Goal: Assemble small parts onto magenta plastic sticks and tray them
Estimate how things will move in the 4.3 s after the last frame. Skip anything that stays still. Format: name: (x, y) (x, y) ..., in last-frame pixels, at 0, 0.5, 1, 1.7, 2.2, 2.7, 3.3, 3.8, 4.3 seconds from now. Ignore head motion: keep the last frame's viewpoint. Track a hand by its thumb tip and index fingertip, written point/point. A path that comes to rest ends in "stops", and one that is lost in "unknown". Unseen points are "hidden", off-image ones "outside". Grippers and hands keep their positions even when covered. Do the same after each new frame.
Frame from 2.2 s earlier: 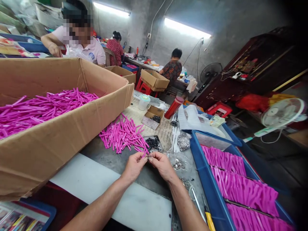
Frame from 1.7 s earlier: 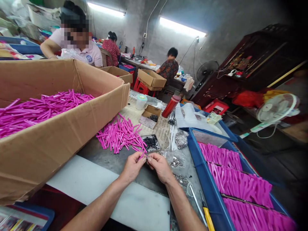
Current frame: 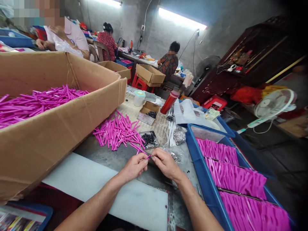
right hand: (154, 157)/(152, 161) (154, 157)/(154, 162) (154, 158)/(153, 161) (172, 149)/(169, 149) (176, 151)/(173, 153) (178, 152)/(175, 152) (187, 170)/(182, 169) (183, 156)/(178, 155) (174, 159)/(171, 160)

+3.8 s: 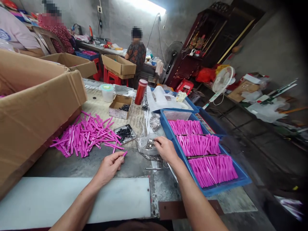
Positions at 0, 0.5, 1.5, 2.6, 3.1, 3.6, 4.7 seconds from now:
right hand: (156, 142)/(152, 143) (151, 147)/(149, 148) (149, 147)/(149, 150) (138, 165)/(136, 166) (137, 167)/(135, 169) stops

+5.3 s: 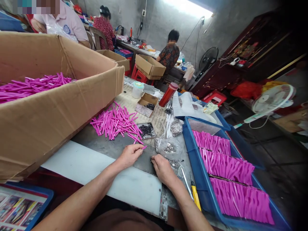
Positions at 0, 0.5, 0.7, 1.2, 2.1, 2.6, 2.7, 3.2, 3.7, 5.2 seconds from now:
magenta plastic stick: (144, 148) (144, 148) (145, 148) (145, 147) (156, 155) (157, 154) (157, 154) (158, 155) (156, 154) (155, 154)
tiny silver metal part: hidden hidden hidden (151, 153) (158, 154) (158, 154) (158, 154) (158, 156) (158, 154) (156, 152)
left hand: (142, 151)/(146, 151) (143, 151)/(146, 151) (142, 152)/(147, 150) (143, 151)/(147, 146) (154, 160)/(161, 154) (155, 161)/(161, 154) (155, 161)/(161, 154) (156, 161)/(161, 155) (154, 160)/(159, 153) (153, 160)/(158, 153)
right hand: (153, 161)/(150, 162) (153, 160)/(150, 162) (153, 160)/(150, 161) (152, 155)/(152, 157) (159, 155)/(157, 157) (158, 157)/(157, 156) (158, 157)/(157, 156) (161, 157)/(156, 158) (160, 154)/(157, 158) (158, 154)/(156, 157)

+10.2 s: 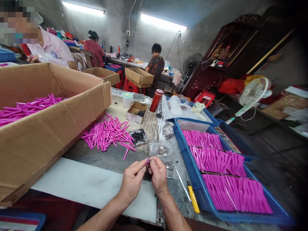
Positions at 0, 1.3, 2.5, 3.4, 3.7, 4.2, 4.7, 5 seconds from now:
slim metal hand tool: hidden hidden (160, 175) (160, 174) (164, 172) (152, 172) stops
left hand: (146, 168)/(150, 161) (148, 169)/(152, 162) (145, 167)/(148, 161) (145, 166)/(146, 161) (145, 167)/(145, 165) (144, 167)/(147, 169) stops
right hand: (151, 160)/(148, 164) (151, 162)/(150, 165) (164, 162)/(162, 163) (166, 176)/(164, 178) (166, 174)/(165, 179) (156, 178)/(150, 174) stops

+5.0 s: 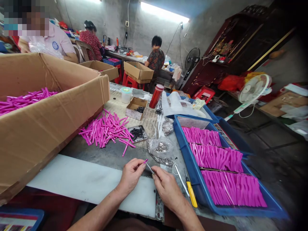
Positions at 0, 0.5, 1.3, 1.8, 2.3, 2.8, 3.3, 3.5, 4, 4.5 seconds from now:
left hand: (145, 165)/(148, 165) (145, 165)/(147, 168) (145, 165)/(147, 168) (145, 165)/(147, 171) (145, 164)/(146, 171) (145, 164)/(147, 171) (145, 164)/(146, 173) (145, 164)/(146, 170) (145, 164)/(146, 171) (145, 165)/(146, 173)

